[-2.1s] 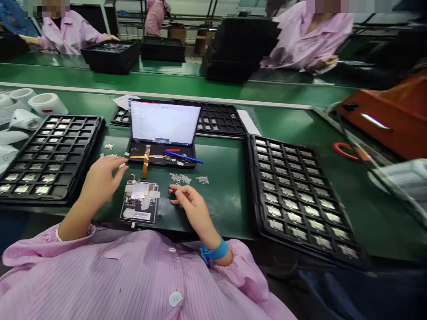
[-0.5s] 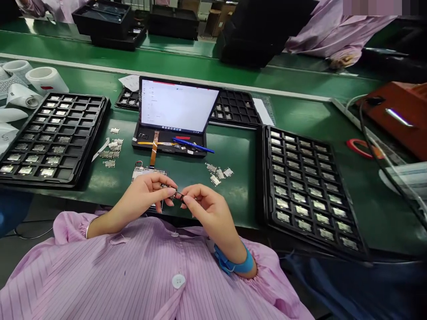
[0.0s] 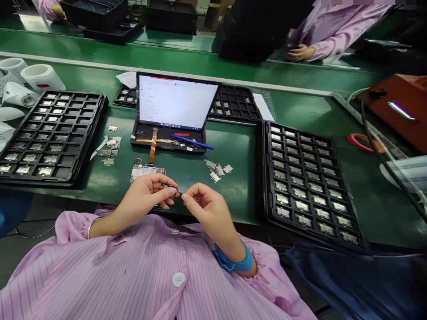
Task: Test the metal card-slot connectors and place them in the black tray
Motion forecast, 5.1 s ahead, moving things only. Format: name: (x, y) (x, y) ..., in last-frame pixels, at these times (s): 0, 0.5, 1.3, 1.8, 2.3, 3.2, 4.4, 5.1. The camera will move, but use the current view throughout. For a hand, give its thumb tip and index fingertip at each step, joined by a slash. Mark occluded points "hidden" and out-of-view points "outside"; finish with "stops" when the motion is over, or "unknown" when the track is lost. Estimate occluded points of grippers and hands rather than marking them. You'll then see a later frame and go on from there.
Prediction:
small black card tray: (179, 196) (181, 194) (185, 205) hidden hidden (177, 173) stops
metal card-slot connector: (176, 194) (177, 192) (184, 205) (186, 203) (188, 201) (171, 172) stops
left hand: (178, 189)/(177, 187) (172, 182)/(173, 185) unknown
right hand: (182, 194)/(186, 202) (181, 193)/(188, 201) (181, 217)/(189, 209) unknown

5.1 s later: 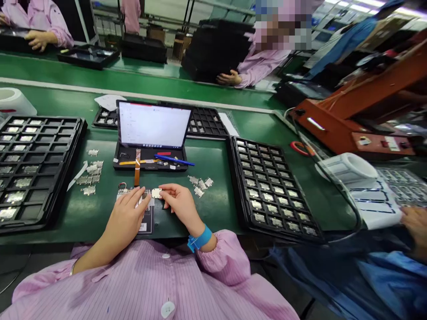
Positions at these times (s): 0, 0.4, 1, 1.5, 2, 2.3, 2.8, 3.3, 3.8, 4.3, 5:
small black card tray: (161, 194) hidden hidden hidden (164, 195) (163, 195) (162, 193) (161, 194) (160, 194) (167, 196) (179, 200)
metal card-slot connector: (156, 193) (157, 194) (159, 195) (161, 196) (157, 194) (156, 194) (154, 193) (154, 193) (155, 194) (169, 203) (172, 200)
left hand: (143, 207)/(152, 197) (156, 204)/(158, 190) unknown
right hand: (160, 193)/(158, 189) (162, 197)/(158, 191) (158, 197)/(163, 190) (167, 196)/(165, 191) (166, 192)/(165, 192) (166, 192)/(165, 192) (167, 193)/(167, 193) (157, 202)/(151, 196) (158, 199)/(156, 188) (170, 202)/(171, 204) (187, 198)/(183, 198)

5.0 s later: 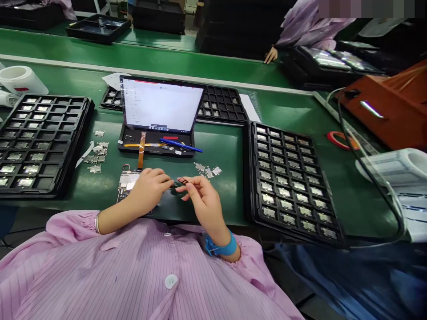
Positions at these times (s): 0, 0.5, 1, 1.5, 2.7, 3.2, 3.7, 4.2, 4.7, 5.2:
small black card tray: (180, 184) (201, 164) (177, 181) (166, 190) (166, 198) (165, 186) (164, 177) stops
metal card-slot connector: hidden hidden (106, 176) (144, 185) (160, 193) (160, 200) (159, 177) stops
left hand: (165, 186)/(172, 184) (97, 168)/(98, 166) (108, 178)/(103, 173) (150, 193)/(144, 185) (161, 196)/(163, 187) (160, 204)/(159, 190) (144, 184)/(149, 177) stops
right hand: (188, 182)/(184, 183) (202, 166)/(202, 170) (180, 182)/(180, 188) (170, 190)/(169, 192) (167, 198)/(167, 197) (159, 202)/(161, 202) (161, 174)/(162, 173) stops

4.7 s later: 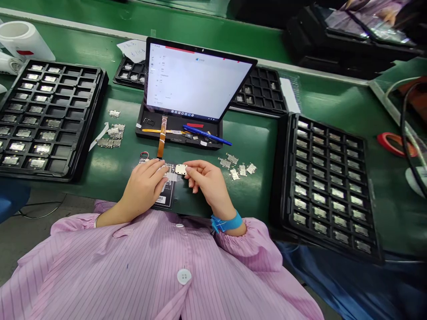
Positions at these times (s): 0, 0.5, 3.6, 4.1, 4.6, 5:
right hand: (185, 168)/(183, 166) (184, 168)/(182, 166) (190, 178)/(189, 167) (193, 184)/(191, 174) (195, 184)/(191, 176) (195, 184)/(190, 178)

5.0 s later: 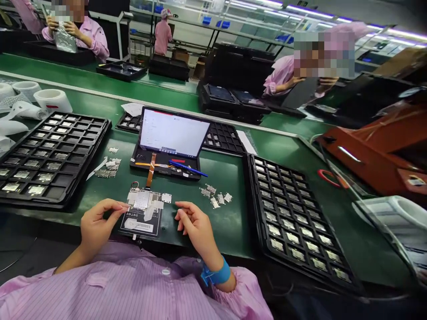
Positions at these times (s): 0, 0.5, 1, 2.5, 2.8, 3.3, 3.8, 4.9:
small black card tray: hidden hidden hidden hidden (171, 198) (182, 209) hidden (199, 198)
metal card-slot connector: (166, 197) (166, 197) (166, 197) (166, 197) (166, 197) (174, 207) (185, 229) hidden
left hand: (123, 207)/(120, 209) (145, 222)/(140, 227) (156, 214)/(157, 210) (155, 213)/(155, 213) (154, 213)/(153, 215) (179, 207)/(179, 208) (202, 224)/(190, 228) (118, 175)/(121, 169)
right hand: (179, 210)/(175, 205) (172, 206)/(169, 201) (176, 202)/(168, 195) (175, 200)/(166, 195) (172, 201)/(170, 192) (180, 213)/(178, 206) (196, 225)/(198, 235) (201, 195)/(197, 197)

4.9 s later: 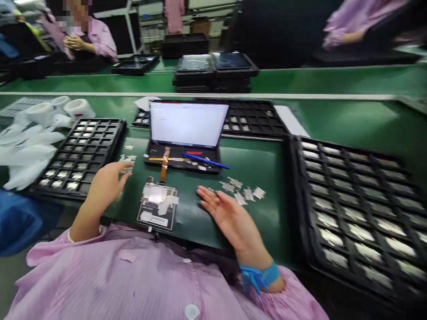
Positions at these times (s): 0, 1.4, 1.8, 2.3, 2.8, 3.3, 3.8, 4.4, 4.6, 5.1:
small black card tray: (215, 194) (216, 201) (214, 200) (186, 213) (187, 220) (185, 220) (183, 221) (182, 217) (183, 209) (186, 193)
metal card-slot connector: hidden hidden (119, 167) (178, 212) (175, 214) (176, 217) (174, 218) (177, 215) (177, 214) (180, 192)
left hand: (131, 172)/(133, 166) (106, 162)/(112, 163) (123, 169)/(125, 172) (174, 210)/(181, 202) (176, 217)/(180, 205) (175, 215)/(176, 207) (175, 213)/(175, 210) (175, 210)/(175, 206) (177, 211)/(177, 201) (165, 198)/(170, 190)
right hand: (217, 190)/(212, 193) (216, 199)/(215, 205) (215, 199)/(215, 205) (190, 211)/(190, 223) (189, 216)/(192, 230) (188, 218)/(191, 231) (186, 221)/(189, 233) (184, 216)/(187, 228) (179, 215)/(182, 227) (184, 188)/(188, 199)

